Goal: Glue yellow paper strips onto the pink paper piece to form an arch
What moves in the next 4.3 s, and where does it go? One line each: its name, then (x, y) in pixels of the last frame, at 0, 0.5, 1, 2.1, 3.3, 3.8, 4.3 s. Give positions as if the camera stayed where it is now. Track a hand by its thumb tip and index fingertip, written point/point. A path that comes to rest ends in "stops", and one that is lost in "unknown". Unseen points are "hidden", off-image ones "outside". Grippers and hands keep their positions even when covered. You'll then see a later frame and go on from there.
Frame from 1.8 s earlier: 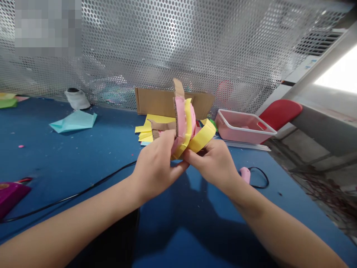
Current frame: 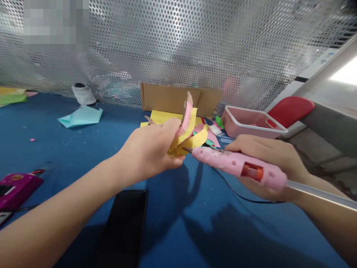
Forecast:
pink paper-covered cardboard model: (186, 124) (188, 125) (188, 125) (179, 123) (175, 124) stops
long yellow paper strip: (197, 139) (200, 139) (200, 139) (195, 135) (193, 132) stops
pink hot glue gun: (240, 165) (220, 165) (218, 165) (214, 165) (216, 164) stops
left hand: (177, 154)/(173, 140) (176, 154)/(174, 141) (176, 156)/(174, 141) (180, 151)/(170, 137) (178, 149)/(168, 135) stops
right hand: (232, 161)/(230, 160) (222, 165)/(227, 166) (222, 165)/(238, 173) (214, 165)/(223, 171) (219, 161)/(223, 168) (218, 157)/(216, 156) (218, 160)/(215, 157)

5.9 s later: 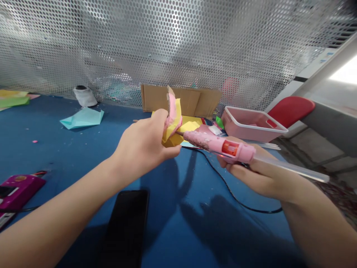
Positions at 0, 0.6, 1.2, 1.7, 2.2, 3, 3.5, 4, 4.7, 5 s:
pink paper-covered cardboard model: (173, 118) (177, 118) (178, 118) (178, 117) (178, 116) (179, 115) (166, 114) (179, 111) stops
long yellow paper strip: (189, 127) (191, 131) (191, 132) (192, 131) (192, 131) (190, 133) (204, 112) (201, 116) (237, 69) (216, 96)
pink hot glue gun: (220, 145) (222, 161) (221, 165) (223, 165) (228, 163) (266, 131) (248, 186) (273, 173) stops
left hand: (176, 145)/(163, 131) (179, 147)/(165, 133) (177, 148)/(167, 135) (178, 148)/(167, 134) (179, 148)/(166, 133) (177, 147)/(165, 132) (180, 124)/(165, 114) (194, 140)/(174, 125) (194, 142)/(175, 129) (192, 142)/(177, 126)
right hand: (224, 159)/(216, 159) (221, 162)/(223, 163) (216, 161)/(222, 167) (219, 160)/(225, 167) (220, 159)/(231, 168) (250, 141)/(249, 130) (251, 170)/(240, 163) (210, 114)/(204, 127) (205, 110)/(211, 122) (196, 124)/(199, 131)

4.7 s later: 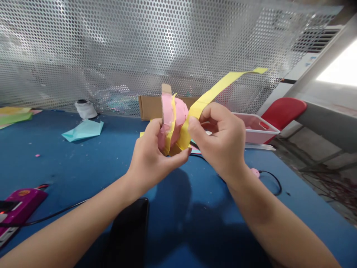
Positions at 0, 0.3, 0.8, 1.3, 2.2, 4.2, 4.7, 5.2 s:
pink paper-covered cardboard model: (173, 121) (172, 121) (174, 119) (174, 121) (176, 128) (167, 175) (175, 178) (178, 177)
long yellow paper strip: (215, 90) (201, 110) (213, 108) (206, 115) (217, 102) (102, 163) (115, 172) (120, 171)
pink hot glue gun: (254, 173) (254, 173) (254, 173) (254, 173) (254, 173) (223, 233) (208, 242) (210, 235)
left hand: (187, 150)/(169, 139) (186, 150)/(171, 136) (184, 150)/(172, 138) (185, 149)/(171, 141) (194, 148)/(175, 142) (147, 179)/(153, 167) (160, 189)/(162, 173) (163, 186)/(165, 170)
right hand: (193, 122)/(198, 132) (187, 134)/(190, 140) (188, 136)/(191, 144) (187, 138)/(187, 143) (193, 117)/(207, 141) (206, 212)/(202, 205) (206, 227)/(201, 216) (208, 220)/(210, 221)

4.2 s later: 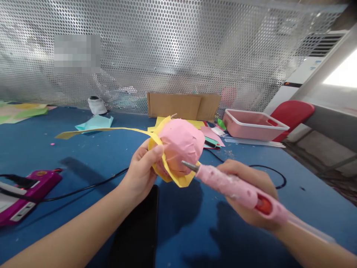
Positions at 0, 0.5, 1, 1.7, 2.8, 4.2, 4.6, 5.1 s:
pink paper-covered cardboard model: (181, 147) (189, 149) (191, 149) (191, 148) (192, 151) (194, 149) stops
long yellow paper strip: (123, 129) (134, 137) (138, 138) (138, 139) (138, 140) (141, 144) (139, 148) (141, 149)
pink hot glue gun: (241, 191) (226, 203) (226, 200) (229, 201) (231, 202) (236, 208) (240, 211) (242, 212)
left hand: (163, 145)/(166, 142) (176, 154)/(175, 147) (179, 153)/(178, 146) (179, 155)/(177, 147) (180, 159)/(178, 154) (182, 165)/(177, 160) (181, 169)/(178, 161) (181, 174)/(180, 165)
right hand: (220, 184)/(215, 179) (220, 199)/(214, 189) (222, 194)/(223, 196) (223, 198)/(216, 185) (224, 199)/(220, 191) (229, 203)/(220, 188) (237, 215)/(224, 193) (242, 216)/(228, 198)

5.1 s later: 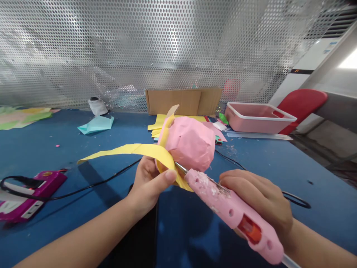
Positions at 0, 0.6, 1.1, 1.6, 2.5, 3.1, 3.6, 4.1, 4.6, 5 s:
pink paper-covered cardboard model: (188, 144) (184, 143) (182, 142) (183, 143) (173, 137) (172, 136) (172, 138) (182, 142) (178, 152) (179, 151)
long yellow paper strip: (133, 149) (128, 154) (128, 156) (127, 158) (124, 171) (121, 174) (121, 162) (128, 174) (95, 100) (175, 70)
pink hot glue gun: (234, 211) (232, 212) (234, 213) (234, 211) (235, 214) (246, 171) (244, 158) (254, 159) stops
left hand: (174, 172)/(175, 163) (175, 174)/(175, 170) (176, 174)/(177, 174) (181, 177)/(173, 170) (185, 177)/(167, 156) (184, 172)/(161, 160) (180, 162)/(167, 176) (192, 176)/(178, 168) (192, 170)/(175, 164) (196, 173)/(176, 166)
right hand: (236, 214)/(224, 195) (232, 211)/(216, 185) (233, 215)/(220, 192) (229, 209)/(230, 205) (229, 214)/(218, 187) (237, 171)/(235, 158) (254, 156)/(248, 155) (183, 176)/(194, 178) (192, 153)/(201, 171) (193, 154)/(200, 171)

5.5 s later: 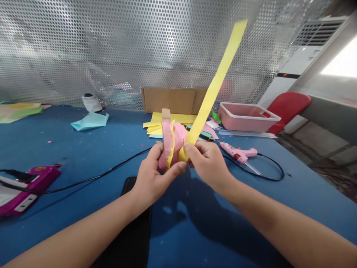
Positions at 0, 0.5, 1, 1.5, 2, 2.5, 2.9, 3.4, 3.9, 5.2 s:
pink paper-covered cardboard model: (174, 144) (195, 154) (204, 168) (204, 164) (210, 167) (205, 156) (219, 148) (204, 169) (206, 168) (211, 169)
long yellow paper strip: (215, 86) (186, 101) (151, 131) (168, 124) (191, 142) (189, 140) (191, 133) (187, 154) (147, 154) (146, 141)
left hand: (182, 161)/(173, 155) (187, 151)/(190, 142) (190, 168)/(193, 175) (167, 149)/(166, 142) (197, 151)/(191, 145) (193, 148)/(180, 145) (194, 142)/(188, 142) (181, 160)/(177, 165) (201, 214)/(175, 207) (187, 157)/(190, 150)
right hand: (186, 146)/(193, 161) (189, 130)/(204, 126) (193, 148)/(204, 144) (196, 144)/(208, 139) (202, 145)/(215, 149) (218, 169)/(223, 132) (233, 159)/(223, 124) (213, 181)/(209, 151) (218, 180)/(214, 151) (220, 181)/(212, 153)

